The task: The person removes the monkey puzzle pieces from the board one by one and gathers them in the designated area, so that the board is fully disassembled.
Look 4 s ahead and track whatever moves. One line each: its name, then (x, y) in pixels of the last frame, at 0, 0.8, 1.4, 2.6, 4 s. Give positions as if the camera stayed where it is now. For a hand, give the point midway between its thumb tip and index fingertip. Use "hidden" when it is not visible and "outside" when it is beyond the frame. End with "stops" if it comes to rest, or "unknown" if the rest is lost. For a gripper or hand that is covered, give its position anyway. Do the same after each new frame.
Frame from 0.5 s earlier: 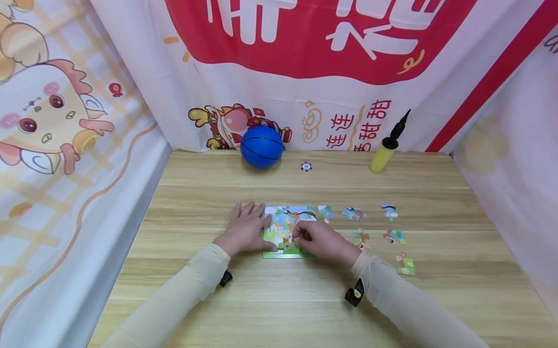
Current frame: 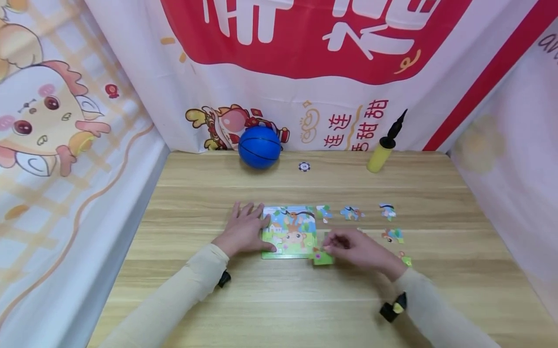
green puzzle piece with pink flower: (323, 256) (366, 267) stops
green corner puzzle piece with yellow flower: (274, 243) (274, 243) (274, 243) (268, 246) (337, 265)
right hand: (321, 248) (365, 257) (351, 245) (266, 238) (334, 255)

